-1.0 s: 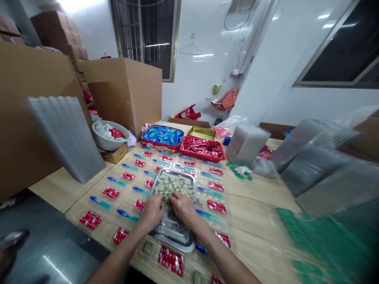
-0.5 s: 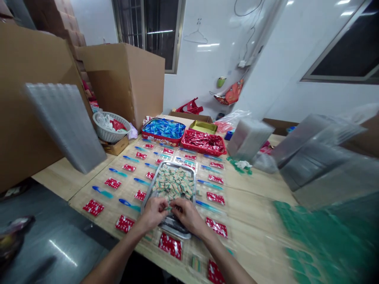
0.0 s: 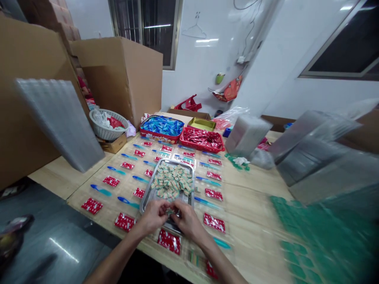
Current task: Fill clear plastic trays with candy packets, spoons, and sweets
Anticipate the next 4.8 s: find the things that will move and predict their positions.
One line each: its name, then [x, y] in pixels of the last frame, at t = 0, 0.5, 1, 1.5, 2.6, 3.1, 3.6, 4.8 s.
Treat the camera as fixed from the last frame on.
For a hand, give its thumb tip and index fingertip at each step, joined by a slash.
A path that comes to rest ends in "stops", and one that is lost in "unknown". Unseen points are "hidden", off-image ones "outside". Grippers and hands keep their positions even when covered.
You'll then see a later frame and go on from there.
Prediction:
handful of small green-and-cream wrapped sweets: [170, 211] [173, 213] [176, 214] [182, 217] [181, 219] [181, 217] hidden [165, 205]
left hand: [165, 216]/[170, 212] [167, 217]/[170, 218] [170, 219]/[173, 222] [177, 221]/[182, 223] [175, 223]/[183, 215] [176, 223]/[184, 213] [175, 222]/[183, 204] [169, 207]/[168, 195]
right hand: [175, 216]/[170, 213] [179, 220]/[175, 216] [182, 215]/[179, 216] [187, 217]/[183, 217] [188, 225]/[180, 219] [190, 224]/[181, 218] [184, 222]/[179, 224] [205, 170]/[203, 171]

